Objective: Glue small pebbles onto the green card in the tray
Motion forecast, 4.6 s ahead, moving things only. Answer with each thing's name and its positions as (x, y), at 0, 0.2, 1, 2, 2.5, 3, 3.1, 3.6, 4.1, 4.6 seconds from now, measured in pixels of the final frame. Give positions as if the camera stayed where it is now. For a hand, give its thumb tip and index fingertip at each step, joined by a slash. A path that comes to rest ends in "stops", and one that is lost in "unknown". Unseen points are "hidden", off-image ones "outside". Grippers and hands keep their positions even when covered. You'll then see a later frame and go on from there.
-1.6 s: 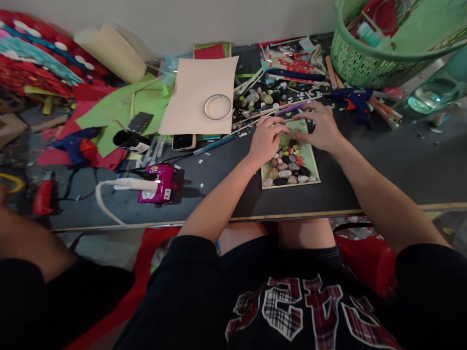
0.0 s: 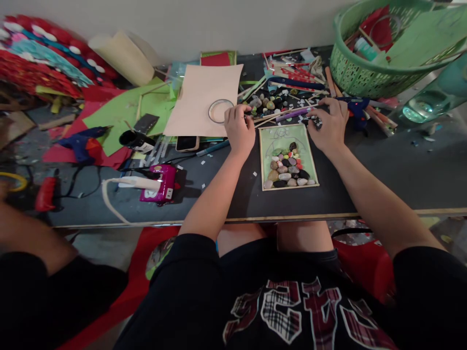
thin white tape roll: (221, 111) (221, 111) (258, 113) (281, 114) (279, 114) (284, 118) (288, 122) (296, 117) (291, 133) (290, 131)
left hand: (250, 114)/(250, 111) (251, 120)/(254, 116) (263, 118)/(259, 113) (281, 133)/(278, 131) (283, 136)/(280, 132) (282, 135)/(283, 138) (283, 137)/(284, 140) (281, 135)/(282, 133) (282, 136)/(284, 122) (284, 140)/(280, 113)
right hand: (307, 120)/(306, 117) (308, 119)/(308, 116) (299, 124)/(294, 112) (294, 140)/(296, 108) (291, 135)/(290, 124) (289, 143)/(292, 109) (291, 141)/(297, 102) (298, 126)/(291, 124) (289, 138)/(282, 131) (287, 137)/(280, 131)

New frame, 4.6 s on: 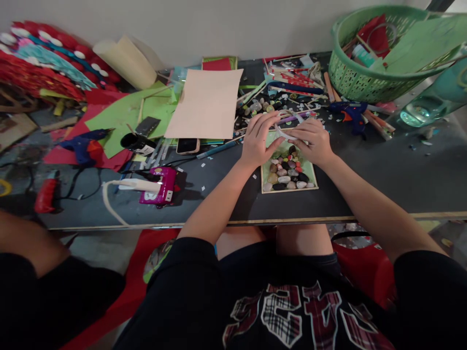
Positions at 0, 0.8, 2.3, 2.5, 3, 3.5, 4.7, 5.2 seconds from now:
thin white tape roll: (290, 134) (295, 121) (288, 122) (286, 125) (282, 130) (280, 131) (296, 123) (295, 124)
left hand: (283, 143)/(280, 116) (283, 142)/(284, 114) (286, 146)/(279, 107) (285, 149)/(277, 107) (284, 147)/(275, 115) (266, 132)/(278, 123) (251, 114)/(266, 128) (256, 116)/(261, 132)

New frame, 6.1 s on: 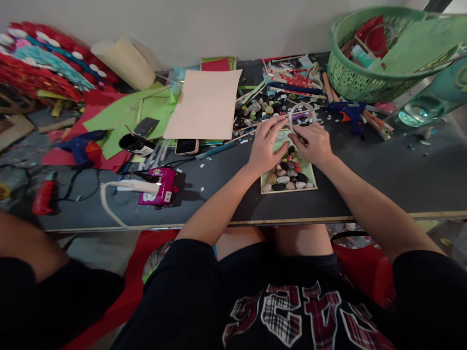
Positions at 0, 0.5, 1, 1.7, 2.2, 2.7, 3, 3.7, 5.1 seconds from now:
thin white tape roll: (302, 120) (301, 120) (303, 120) (299, 120) (292, 123) (291, 119) (293, 119) (289, 122) (281, 129)
left hand: (287, 142)/(291, 122) (283, 139)/(288, 126) (285, 143)/(295, 123) (285, 136)/(282, 125) (282, 134)/(284, 129) (275, 132)/(279, 126) (278, 134)/(284, 130) (279, 134)/(279, 135) (281, 143)/(281, 143)
right hand: (289, 135)/(286, 132) (289, 135)/(286, 132) (288, 135)/(287, 132) (286, 138)/(282, 131) (285, 139)/(284, 134) (279, 132)/(277, 129) (284, 136)/(281, 136) (284, 134)/(279, 136) (289, 130)/(287, 136)

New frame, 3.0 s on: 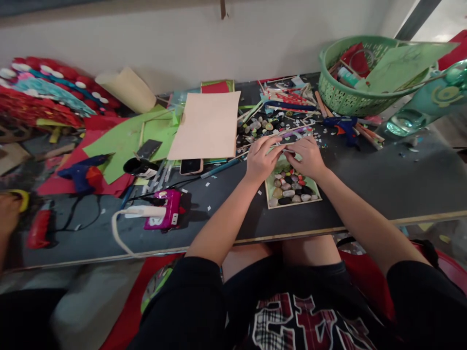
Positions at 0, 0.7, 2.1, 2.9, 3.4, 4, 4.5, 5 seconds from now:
thin white tape roll: (293, 135) (290, 138) (283, 145) (206, 130) stops
small dark pebble: hidden hidden hidden hidden hidden (239, 132) (240, 140) (253, 145)
left hand: (279, 149)/(284, 144) (281, 149)/(281, 150) (283, 157)/(283, 157) (240, 132)/(234, 131) (271, 149)/(274, 149) (240, 138)/(242, 128) (242, 140)/(244, 139) (266, 140)/(264, 138)
right hand: (286, 151)/(282, 150) (285, 149)/(280, 150) (290, 145)/(288, 150) (292, 141)/(284, 132) (278, 147)/(278, 148) (309, 126)/(304, 124) (297, 135)/(296, 128) (295, 137)/(293, 130)

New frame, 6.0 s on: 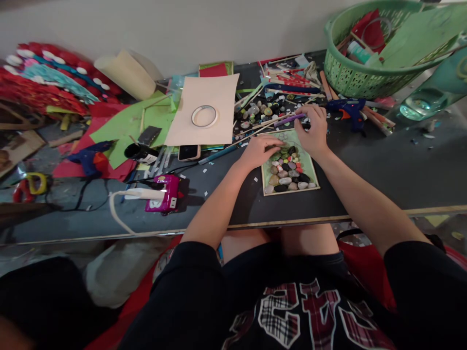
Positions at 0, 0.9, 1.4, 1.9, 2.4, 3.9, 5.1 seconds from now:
small dark pebble: (282, 146) (283, 146) (278, 147) (274, 147) (264, 141) (276, 145) (269, 136)
left hand: (278, 148)/(285, 147) (283, 150)/(286, 150) (282, 150)/(285, 152) (284, 148)/(283, 150) (277, 140)/(280, 138) (283, 149)/(283, 150) (276, 136)/(277, 137)
right hand: (295, 121)/(294, 116) (293, 125)/(290, 121) (293, 122)/(291, 122) (294, 121)/(292, 121) (294, 122)/(291, 122) (291, 123)/(289, 122) (280, 132)/(281, 121)

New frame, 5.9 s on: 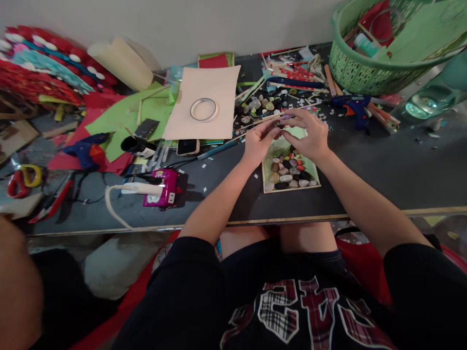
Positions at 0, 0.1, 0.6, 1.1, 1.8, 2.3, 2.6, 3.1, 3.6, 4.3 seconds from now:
right hand: (281, 131)/(281, 115) (282, 128)/(284, 112) (282, 130)/(280, 107) (282, 126)/(281, 126) (284, 124)/(282, 124) (283, 125)/(282, 126) (284, 124)/(282, 126) (286, 122)/(282, 125) (282, 126)/(281, 127) (280, 127)/(282, 126)

